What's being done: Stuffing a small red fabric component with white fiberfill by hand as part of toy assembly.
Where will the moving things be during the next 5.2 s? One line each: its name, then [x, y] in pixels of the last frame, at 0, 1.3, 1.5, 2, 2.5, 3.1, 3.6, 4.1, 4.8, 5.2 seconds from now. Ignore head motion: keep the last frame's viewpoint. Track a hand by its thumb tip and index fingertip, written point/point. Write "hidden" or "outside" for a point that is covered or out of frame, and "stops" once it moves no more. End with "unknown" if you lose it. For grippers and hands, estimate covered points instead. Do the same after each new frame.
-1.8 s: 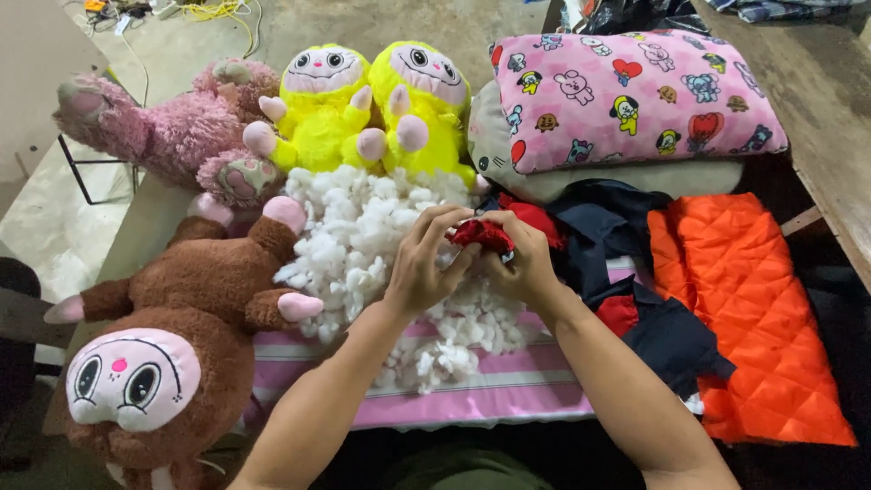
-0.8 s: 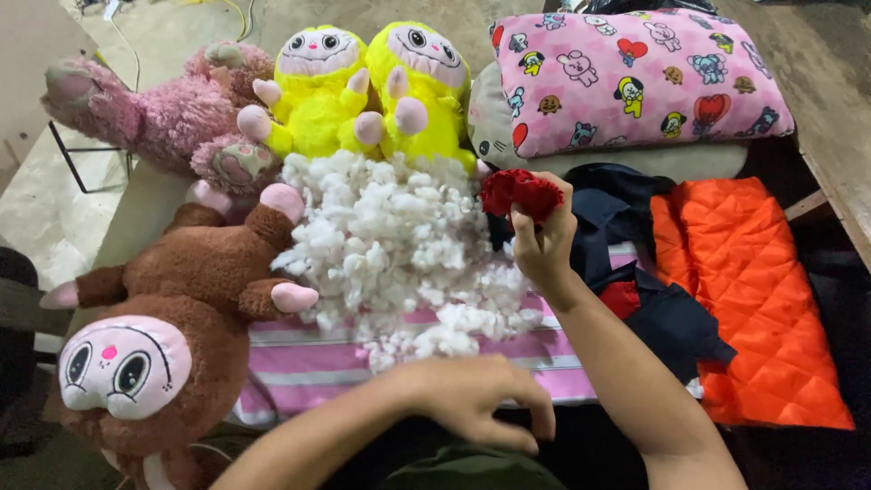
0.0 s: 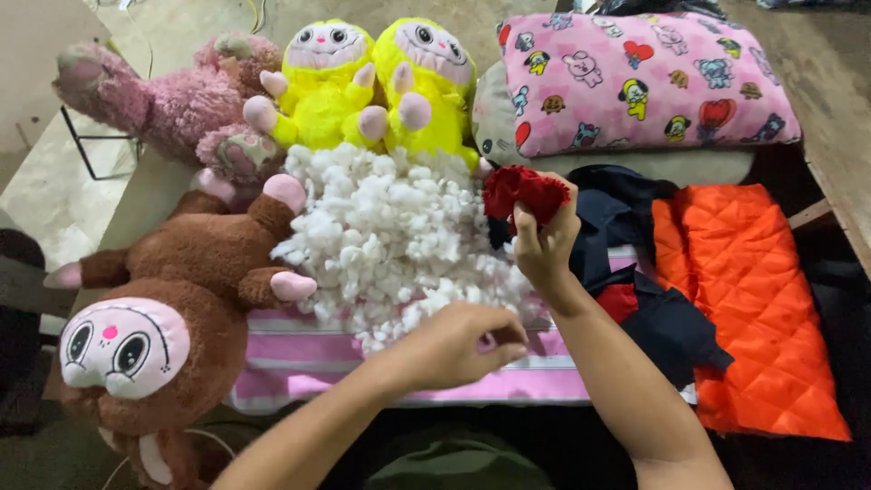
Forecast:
small red fabric pouch: [525, 193] [514, 199] [513, 200] [510, 203] [498, 194] [507, 200] [491, 204] [487, 212] stops
white fiberfill tuft: hidden hidden [463, 179] [461, 183] [474, 204] [486, 207] [477, 206] [467, 205] hidden hidden
left hand: [522, 353]/[525, 353] [452, 213]/[445, 220] [458, 188]/[455, 202] [454, 189]/[449, 201] [467, 202]/[481, 194] [457, 212]/[465, 206] [474, 211]/[481, 209] [468, 210]/[472, 208] [489, 221]/[482, 212] [488, 224]/[477, 212]
right hand: [524, 204]/[534, 185] [512, 205]/[522, 195] [507, 205]/[518, 194] [505, 211]/[517, 198] [503, 201]/[497, 187] [493, 208]/[520, 185] [493, 207]/[501, 188] [469, 221]/[489, 188] [491, 221]/[486, 191] [479, 224]/[481, 198]

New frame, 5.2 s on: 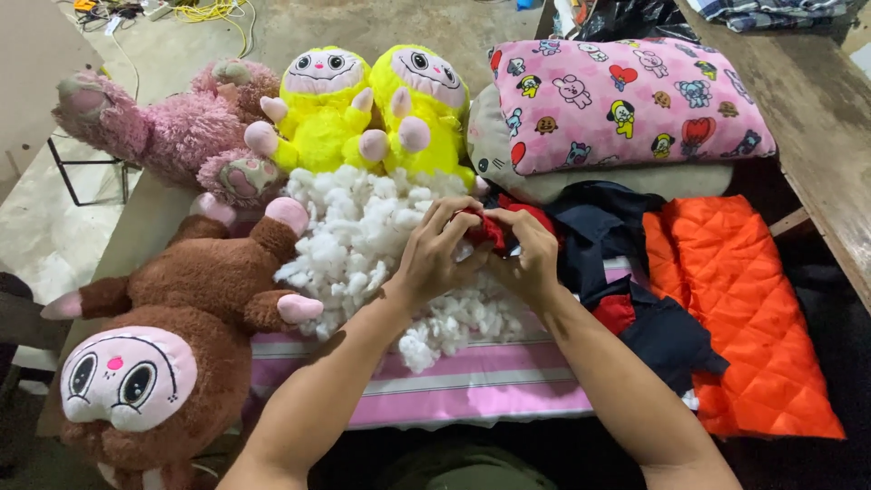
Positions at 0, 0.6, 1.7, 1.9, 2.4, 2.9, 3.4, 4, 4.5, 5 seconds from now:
small red fabric pouch: [486, 230] [491, 226] [489, 236] [487, 237] [489, 237] [491, 233] [485, 229] [508, 221] [510, 222] [490, 222]
left hand: [490, 238]/[479, 227] [479, 228]/[476, 221] [498, 249]/[489, 242] [496, 247]/[491, 237] [493, 238]/[484, 238] [481, 227]/[483, 225] [479, 225]/[476, 213] [478, 232]/[478, 227] [480, 247]/[475, 246] [454, 219]/[452, 235]
right hand: [481, 238]/[482, 213] [476, 235]/[479, 206] [500, 221]/[486, 218] [503, 215]/[487, 217] [496, 217]/[489, 215] [503, 214]/[496, 215] [488, 221]/[493, 224] [520, 210]/[518, 221] [520, 213]/[516, 223] [503, 212]/[498, 211]

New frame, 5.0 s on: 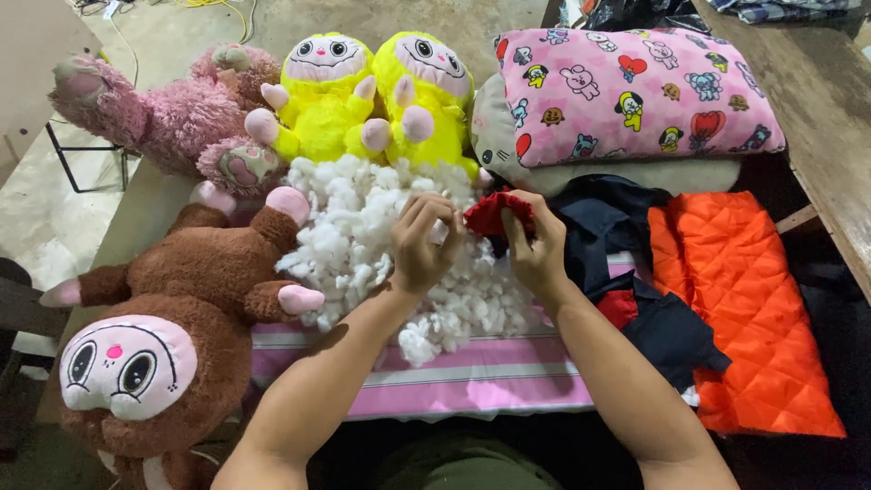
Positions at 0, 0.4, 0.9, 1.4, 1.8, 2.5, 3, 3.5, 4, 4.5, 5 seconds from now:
small red fabric pouch: [495, 214] [487, 226] [484, 236] [487, 230] [503, 209] [490, 232] [498, 220] [485, 229] [484, 229] [481, 238] [475, 226]
white fiberfill tuft: [440, 230] [441, 228] [444, 221] [472, 212] [475, 217] [473, 220] [505, 194] [506, 213] [510, 203] [495, 215] [503, 217]
left hand: [458, 210]/[456, 227] [471, 206]/[469, 209] [459, 209]/[459, 211] [470, 208]/[478, 207] [466, 207]/[478, 212] [472, 218]/[484, 202] [478, 222]/[483, 212] [485, 216]/[480, 206] [473, 209]/[475, 208] [485, 222]/[483, 212] [465, 207]/[475, 204]
right hand: [508, 204]/[503, 203] [497, 219]/[490, 213] [490, 230]/[479, 223] [496, 228]/[487, 219] [511, 203]/[516, 206] [477, 223]/[480, 215] [518, 195]/[515, 197] [522, 210]/[509, 213] [515, 209]/[517, 220] [491, 222]/[502, 226] [516, 216]/[502, 217]

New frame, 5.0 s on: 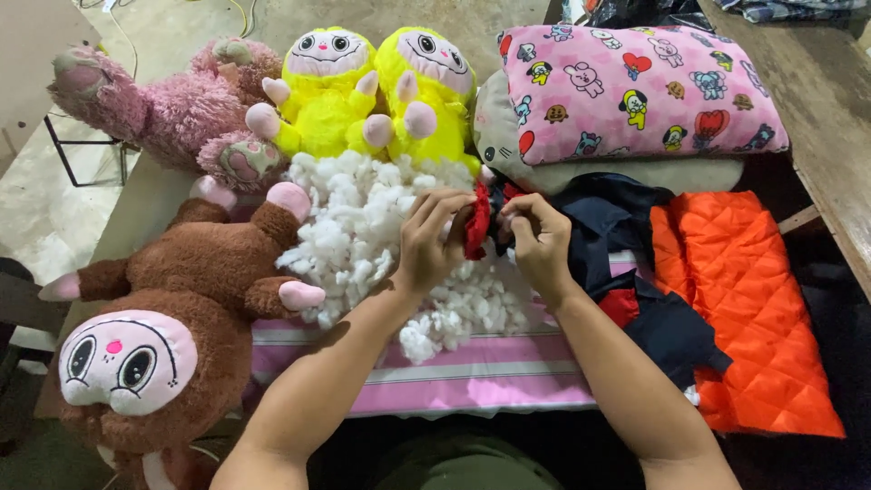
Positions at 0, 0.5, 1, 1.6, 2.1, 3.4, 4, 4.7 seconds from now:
left hand: [467, 204]/[478, 201] [479, 211]/[484, 207] [480, 210]/[482, 207] [485, 211]/[483, 202] [477, 211]/[479, 213] [488, 219]/[487, 221] stops
right hand: [518, 214]/[504, 215] [487, 217]/[485, 213] [486, 215]/[485, 212] [497, 212]/[496, 209] [497, 211]/[496, 212] [505, 217]/[503, 209] [506, 217]/[500, 214] [497, 215]/[496, 211]

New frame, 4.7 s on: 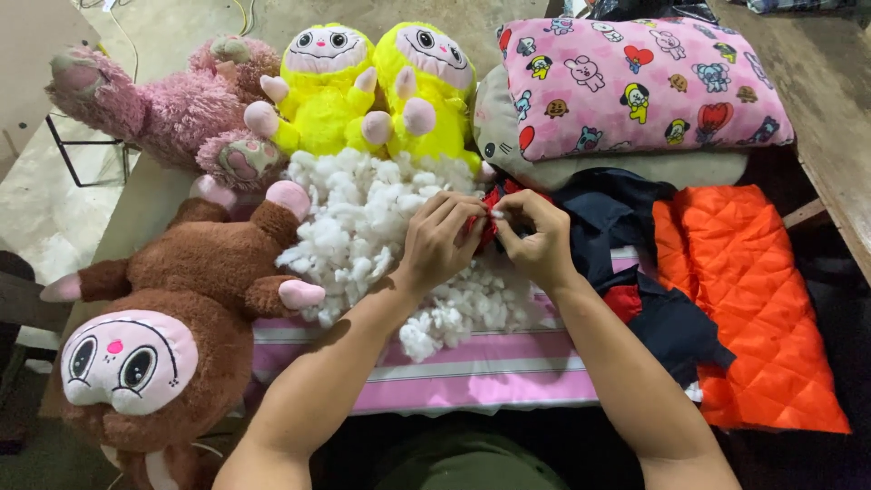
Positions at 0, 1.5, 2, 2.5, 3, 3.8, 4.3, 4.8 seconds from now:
left hand: [483, 215]/[484, 217] [481, 211]/[487, 214] [481, 210]/[484, 214] [479, 209]/[482, 208] [505, 235]/[496, 204] [474, 210]/[487, 207] [471, 211]/[485, 206] [469, 208]/[479, 204]
right hand: [496, 212]/[495, 207] [503, 219]/[488, 220] [495, 214]/[493, 212] [496, 217]/[487, 210] [500, 206]/[499, 204] [501, 212]/[492, 214] [469, 227]/[488, 226] [468, 229]/[482, 223]

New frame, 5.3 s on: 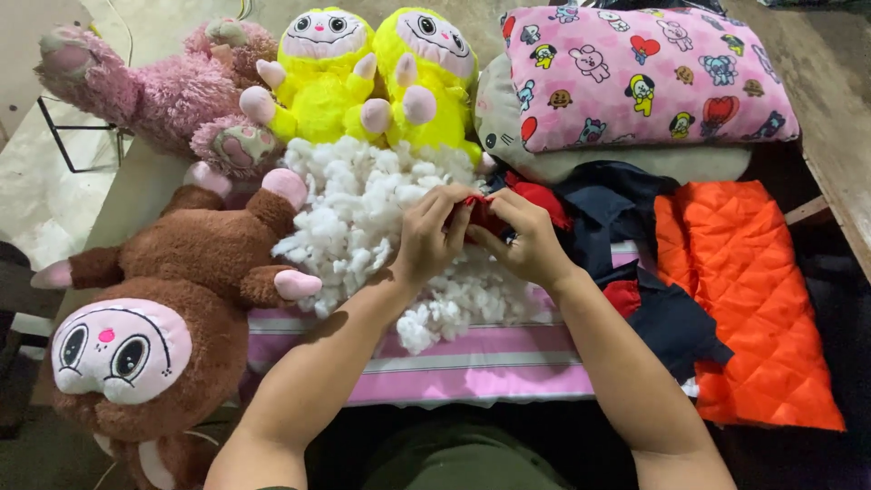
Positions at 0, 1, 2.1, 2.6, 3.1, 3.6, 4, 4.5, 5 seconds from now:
small red fabric pouch: [480, 215] [482, 205] [484, 207] [487, 199] [505, 195] [475, 189] [495, 196] [517, 179] [467, 222]
left hand: [473, 199]/[479, 199] [491, 208]/[474, 196] [486, 208]/[469, 203] [481, 204]/[471, 196] [500, 220]/[490, 191] [471, 201]/[471, 184] [485, 202]/[493, 178] [470, 211]/[475, 213] [471, 249]/[459, 209]
right hand: [463, 227]/[484, 221] [484, 224]/[496, 200] [483, 217]/[490, 204] [489, 209]/[498, 193] [497, 204]/[523, 189] [496, 217]/[499, 172] [503, 195]/[508, 201] [530, 185]/[537, 184] [473, 250]/[466, 251]

